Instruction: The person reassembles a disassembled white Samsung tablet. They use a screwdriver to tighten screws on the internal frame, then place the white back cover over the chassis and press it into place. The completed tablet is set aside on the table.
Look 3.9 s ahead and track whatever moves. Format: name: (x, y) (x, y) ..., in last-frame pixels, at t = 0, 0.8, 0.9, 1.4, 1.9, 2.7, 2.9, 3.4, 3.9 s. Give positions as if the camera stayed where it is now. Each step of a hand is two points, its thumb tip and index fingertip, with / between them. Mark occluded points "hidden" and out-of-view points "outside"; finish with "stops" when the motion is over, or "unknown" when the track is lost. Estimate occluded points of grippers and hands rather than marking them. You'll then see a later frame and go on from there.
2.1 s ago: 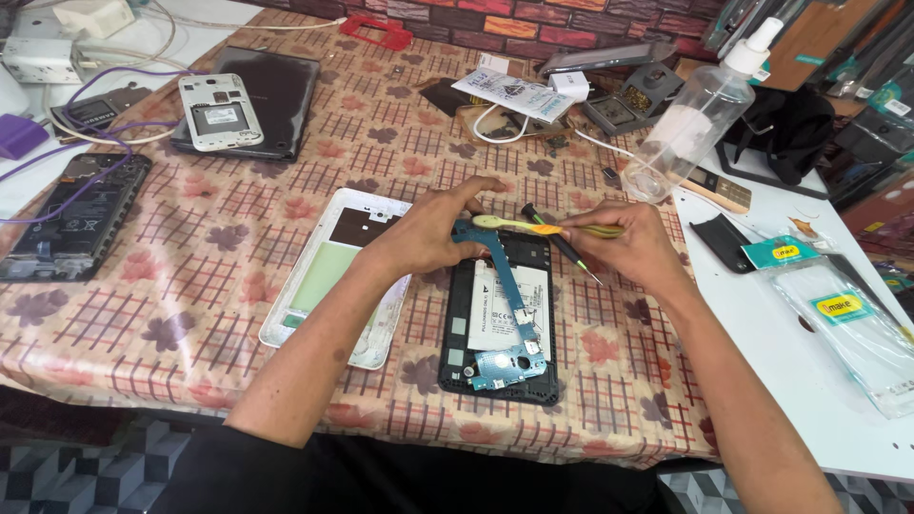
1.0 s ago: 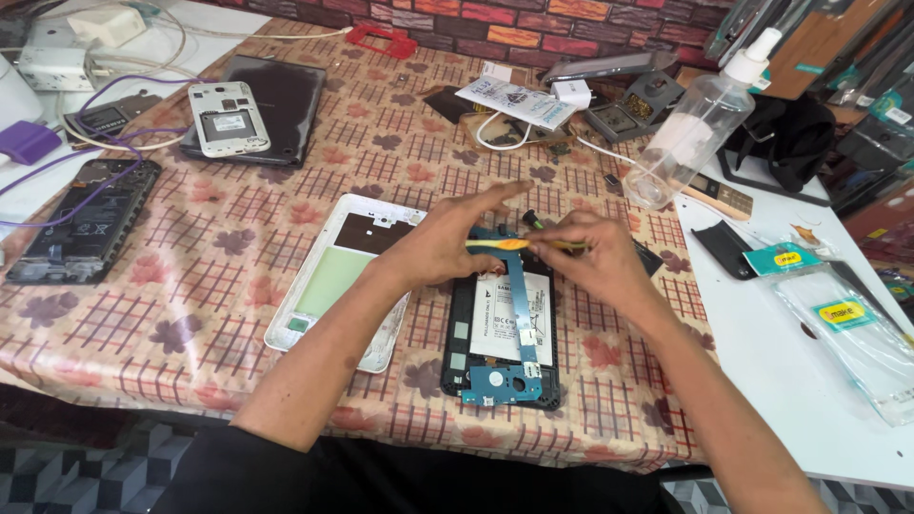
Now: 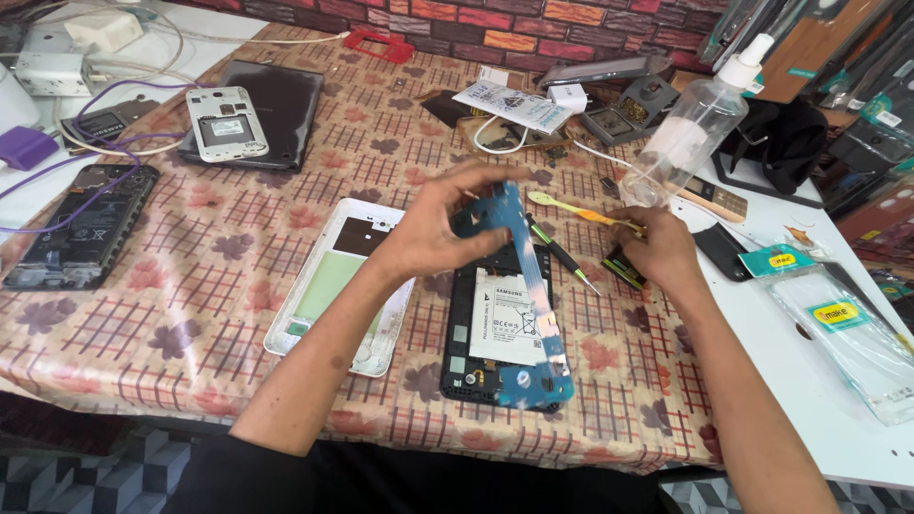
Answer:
blue circuit board: (536, 290) (457, 304) (441, 310) (398, 310) (431, 311) (472, 317) (462, 312) stops
left hand: (503, 238)/(524, 173) (430, 196)/(452, 206) (426, 186)/(444, 204) (433, 186)/(414, 184) (474, 254)/(473, 228) (476, 262)/(480, 233) (464, 249)/(474, 236) (459, 264)/(483, 238) (468, 268)/(491, 242)

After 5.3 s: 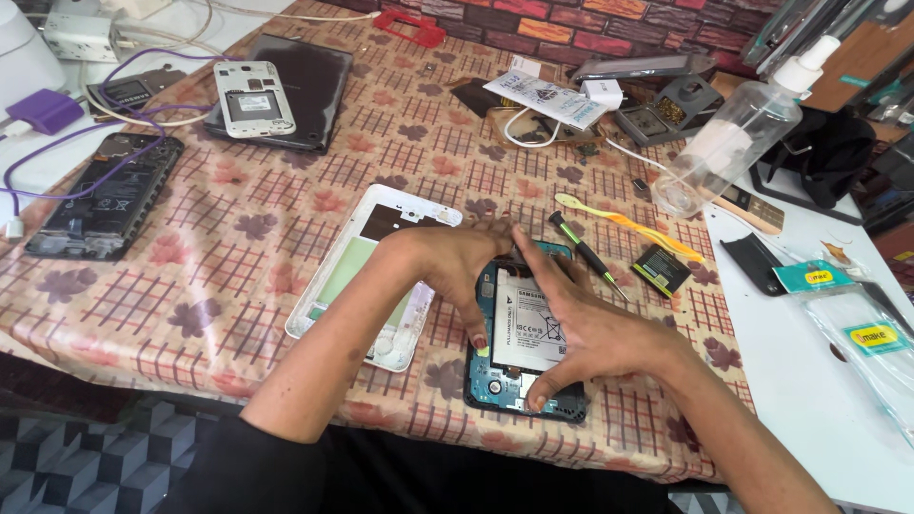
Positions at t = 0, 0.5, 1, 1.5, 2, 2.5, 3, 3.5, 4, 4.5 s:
black and green screwdriver: (586, 253) (586, 253) (586, 253) (586, 253) (586, 253) (586, 253) (602, 249) (632, 211) (658, 210) (667, 219)
white tablet back cover: (370, 276) (370, 276) (370, 276) (384, 281) (392, 291) (363, 269) stops
left hand: (467, 344)/(510, 247) (463, 342)/(526, 185) (506, 264)/(518, 173) (446, 241)/(428, 191) (471, 286)/(466, 219) (484, 224)/(469, 202) (512, 256)/(520, 247) (507, 249)/(520, 249) (504, 244)/(515, 240) (500, 242)/(508, 238)
right hand: (535, 414)/(526, 233) (532, 409)/(531, 231) (577, 246)/(629, 161) (585, 256)/(592, 228) (580, 267)/(583, 233) (607, 250)/(610, 238) (613, 273)/(610, 202) (637, 234)/(676, 154) (646, 226)/(717, 146) (658, 233)/(681, 168)

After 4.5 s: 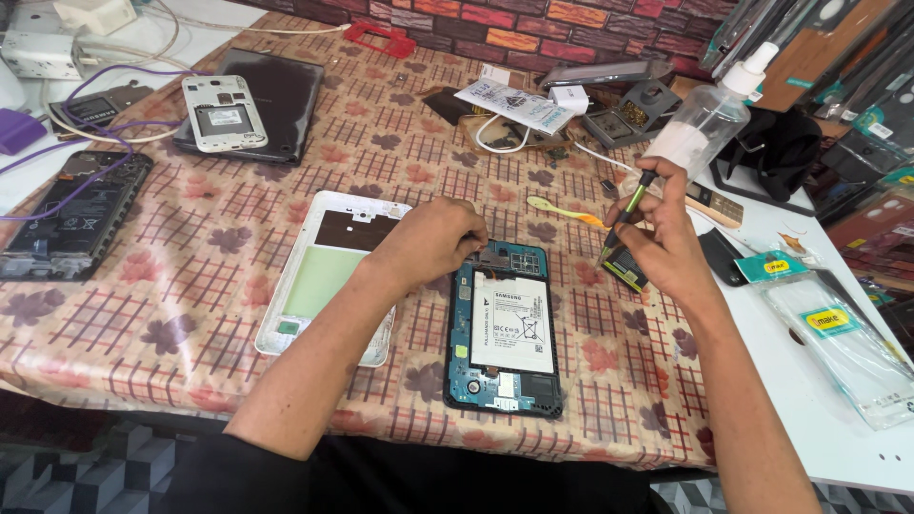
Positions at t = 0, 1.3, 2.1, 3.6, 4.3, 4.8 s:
black and green screwdriver: (624, 216) (574, 207) (551, 215) (513, 203) (523, 207) (517, 197)
black tablet chassis with white battery: (504, 326) (511, 347) stops
left hand: (472, 246)/(479, 242) (488, 263)/(502, 238) (477, 258)/(500, 233) (476, 256)/(498, 220) (471, 256)/(481, 163) (469, 257)/(484, 168)
right hand: (623, 230)/(640, 167) (568, 218)/(619, 174) (551, 229)/(599, 190) (512, 215)/(540, 157) (526, 188)/(559, 154) (514, 203)/(538, 155)

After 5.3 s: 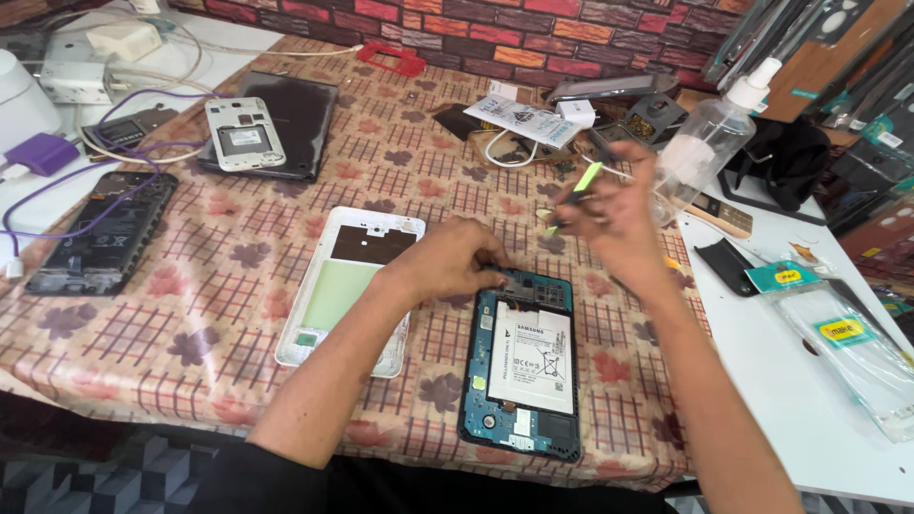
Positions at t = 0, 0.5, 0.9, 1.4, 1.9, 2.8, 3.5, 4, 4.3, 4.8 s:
black and green screwdriver: (574, 194) (617, 234) (617, 231) (605, 227) (533, 285) (519, 291) (566, 248) stops
black tablet chassis with white battery: (523, 361) (523, 361) (523, 361) (518, 340) (504, 304) stops
left hand: (496, 283)/(499, 266) (503, 297)/(494, 271) (509, 298)/(498, 267) (503, 279)/(492, 245) (491, 282)/(528, 217) (483, 389)/(516, 252) (518, 340)/(531, 317) (520, 333)/(528, 319) (525, 328)/(531, 317) (525, 326)/(533, 315)
right hand: (565, 213)/(608, 151) (620, 251)/(628, 185) (616, 248)/(632, 184) (603, 238)/(629, 170) (534, 299)/(537, 222) (517, 306)/(524, 238) (565, 249)/(603, 191) (564, 250)/(606, 189) (568, 247)/(611, 186) (569, 249)/(613, 183)

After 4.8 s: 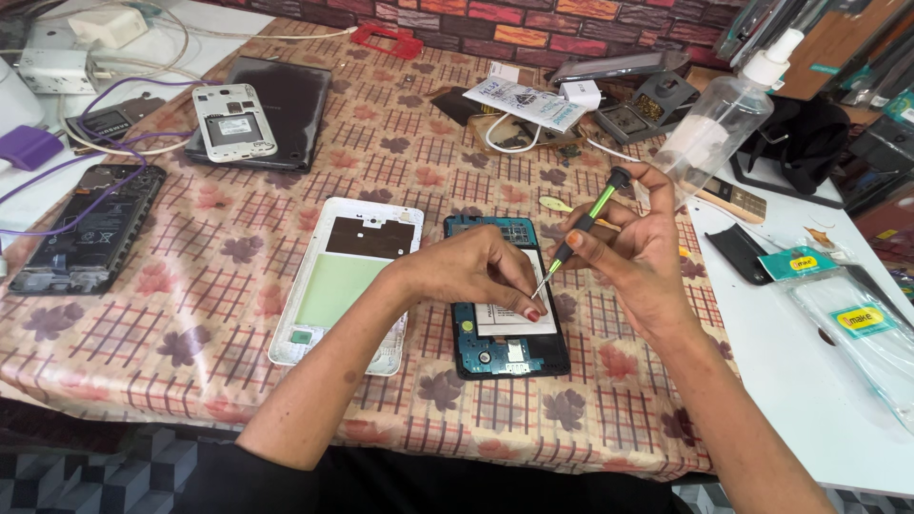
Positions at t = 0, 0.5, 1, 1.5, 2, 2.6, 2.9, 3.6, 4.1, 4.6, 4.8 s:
black and green screwdriver: (577, 233) (582, 229) (587, 228) (586, 227) (580, 234) (530, 306) (526, 307) (527, 303) stops
left hand: (530, 319)/(538, 307) (529, 318)/(539, 305) (528, 320)/(539, 306) (527, 320)/(539, 308) (524, 331)/(540, 314) (483, 367)/(498, 314) stops
right hand: (575, 238)/(621, 168) (577, 236)/(627, 168) (577, 238)/(635, 167) (576, 240)/(638, 166) (564, 253)/(630, 177) (526, 332)/(549, 250) (520, 337)/(543, 253) (523, 330)/(545, 250) (519, 330)/(540, 251) (519, 330)/(539, 250) (522, 327)/(546, 246)

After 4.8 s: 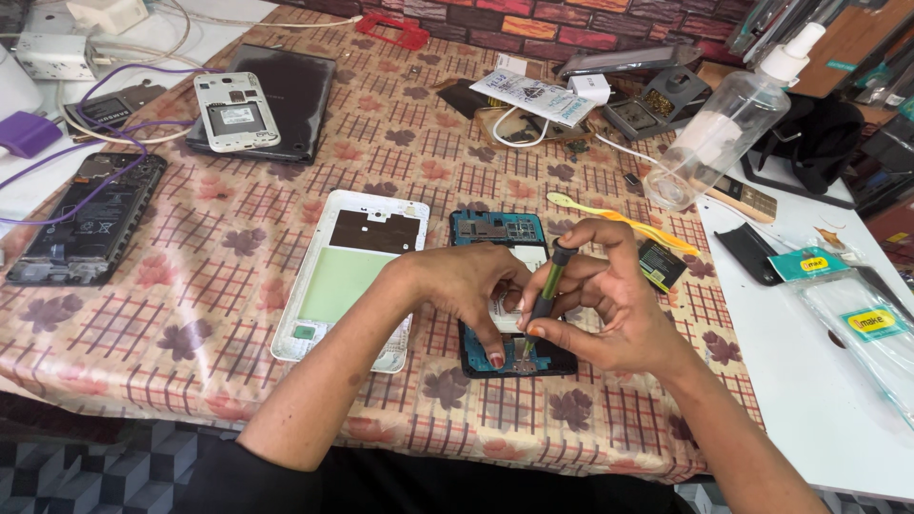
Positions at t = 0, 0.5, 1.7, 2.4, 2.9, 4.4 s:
black and green screwdriver: (544, 297) (543, 300) (546, 302) (550, 316) (553, 328) (541, 330)
left hand: (490, 364)/(511, 311) (494, 363)/(513, 312) (501, 357)/(513, 313) (481, 216)/(483, 209) (477, 231)/(480, 224) (476, 233)/(479, 224)
right hand: (537, 326)/(564, 244) (537, 326)/(558, 244) (538, 332)/(568, 251) (548, 345)/(576, 289) (557, 352)/(578, 303) (545, 366)/(563, 298)

